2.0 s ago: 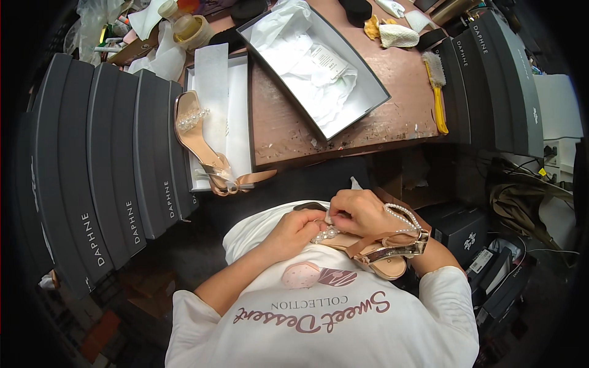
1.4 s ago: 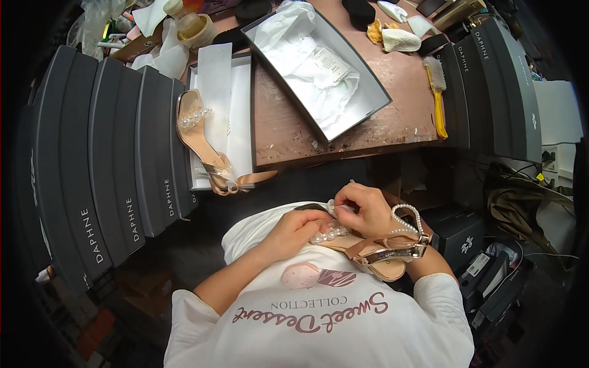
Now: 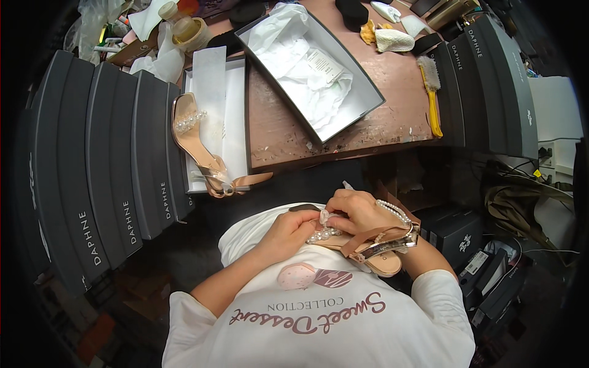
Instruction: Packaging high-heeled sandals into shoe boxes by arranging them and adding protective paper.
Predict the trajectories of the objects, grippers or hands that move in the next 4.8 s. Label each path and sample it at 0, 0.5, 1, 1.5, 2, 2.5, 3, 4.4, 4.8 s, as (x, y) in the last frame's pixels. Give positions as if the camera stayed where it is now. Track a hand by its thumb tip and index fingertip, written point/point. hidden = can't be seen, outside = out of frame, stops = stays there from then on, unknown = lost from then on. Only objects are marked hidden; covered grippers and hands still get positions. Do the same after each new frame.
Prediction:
rose-gold high-heeled sandal with pearl straps: (355, 244) (355, 248) (357, 250) (361, 251) (357, 246) (353, 242) (354, 224) (341, 201) (336, 191)
small stained wiping cloth: (328, 215) (343, 204) (350, 201) (340, 205) (330, 204) (330, 202) (350, 174) (309, 57) (234, 29)
left hand: (313, 224)/(323, 219) (314, 226)/(318, 219) (313, 232)/(319, 207) (316, 247)/(319, 209) (317, 244)/(322, 233) (317, 236)/(323, 224) (319, 237)/(318, 204) (311, 200)/(315, 182) (311, 192)/(312, 180)
right hand: (333, 222)/(329, 210) (347, 207)/(344, 202) (348, 208)/(348, 202) (338, 213)/(331, 209) (328, 212)/(322, 209) (328, 211)/(322, 207) (370, 164)/(365, 162) (280, 20)/(280, 19) outside

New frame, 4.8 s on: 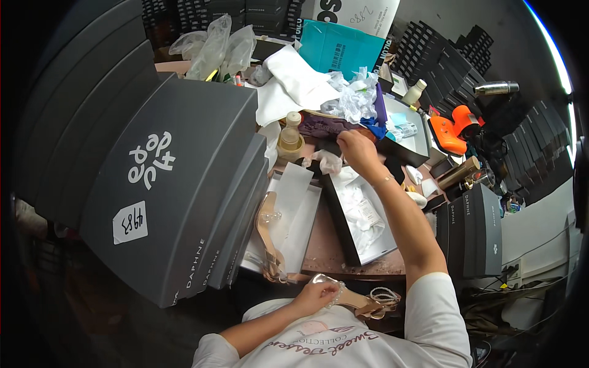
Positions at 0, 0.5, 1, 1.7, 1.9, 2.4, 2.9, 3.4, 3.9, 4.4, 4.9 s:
rose-gold high-heeled sandal with pearl straps: (353, 298) (354, 317) (347, 316) (348, 300) (351, 289) (338, 288) (349, 283) (350, 286) (346, 277) (342, 277) (338, 283)
left hand: (335, 295)/(337, 287) (345, 301)/(354, 291) (335, 305)/(338, 290) (329, 290)/(333, 284) (331, 277)/(331, 265) (324, 272)/(329, 262) (335, 263)/(340, 246) (330, 271)/(334, 249) (328, 261)/(323, 245) (342, 258)/(343, 236) (340, 264)/(343, 253)
right hand: (342, 142)/(345, 141) (350, 321)/(345, 311) (344, 314)/(337, 308) (346, 296)/(337, 292) (349, 284)/(339, 281) (336, 282)/(327, 277) (347, 281)/(336, 273) (348, 282)/(336, 276) (352, 269)/(337, 278) (347, 272)/(354, 250) (345, 282)/(345, 269)

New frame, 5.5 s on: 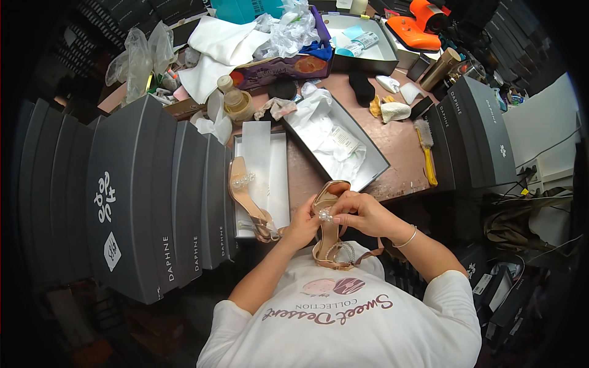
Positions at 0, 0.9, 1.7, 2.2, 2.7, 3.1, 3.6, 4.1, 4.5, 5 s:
left hand: (330, 210)/(331, 197) (320, 213)/(328, 207) (324, 221)/(325, 216) stops
right hand: (335, 221)/(333, 215) (330, 216)/(334, 203) (333, 216)/(333, 212) stops

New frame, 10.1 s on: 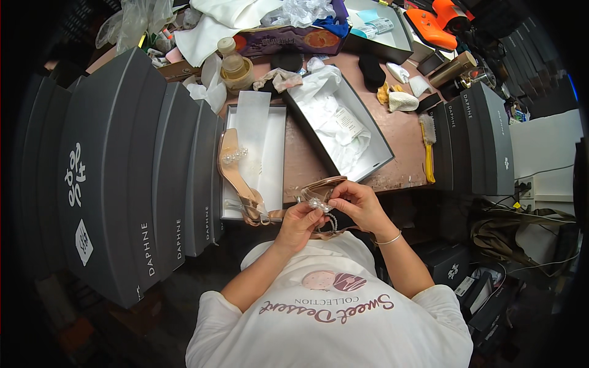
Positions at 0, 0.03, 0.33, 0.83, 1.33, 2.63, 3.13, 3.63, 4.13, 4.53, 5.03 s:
rose-gold high-heeled sandal with pearl straps: (324, 210) (324, 210) (325, 210) (325, 209) (303, 191) (304, 160) (314, 162) (311, 155) (318, 167) (331, 164) (302, 182)
left hand: (317, 211)/(322, 205) (316, 211)/(321, 205) (319, 211)/(323, 205) (320, 213)/(325, 207) (290, 175)/(295, 175) (324, 191)/(319, 184) (298, 209)/(300, 200) (296, 182)/(293, 156) (323, 200)/(317, 184) (313, 184)/(320, 191) (268, 182)/(287, 191)
right hand: (331, 202)/(334, 199) (331, 202)/(334, 199) (332, 203)/(333, 200) (333, 200)/(334, 196) (339, 204)/(338, 196) (329, 169)/(316, 170) (346, 210)/(342, 207) (328, 186)/(335, 160) (348, 179)/(346, 173) (346, 156)/(345, 147) (322, 180)/(324, 130)

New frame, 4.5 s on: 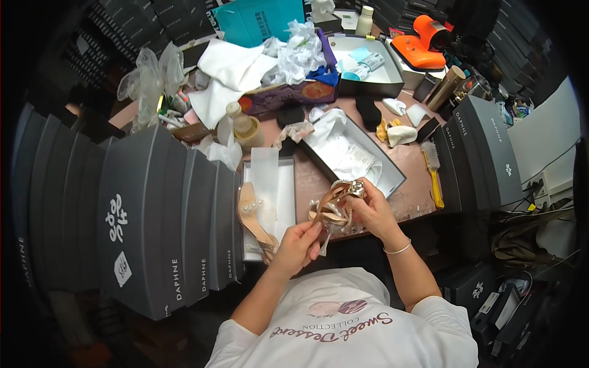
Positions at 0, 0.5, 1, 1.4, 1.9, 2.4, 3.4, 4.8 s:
rose-gold high-heeled sandal with pearl straps: (333, 208) (311, 226) (306, 230) (312, 222) (328, 223) (328, 209) (316, 203) (316, 205)
left hand: (319, 227)/(327, 232) (281, 228)/(298, 234) (276, 230)/(293, 234) (292, 228)/(309, 231) (301, 226)/(313, 235) (295, 209)/(310, 202) (315, 234)/(309, 226) (316, 240)/(323, 239)
right hand: (345, 200)/(345, 191) (324, 223)/(324, 179) (338, 264)/(319, 229) (329, 242)/(320, 220) (341, 231)/(327, 225) (336, 222)/(329, 206) (334, 246)/(337, 239) (317, 265)/(314, 271)

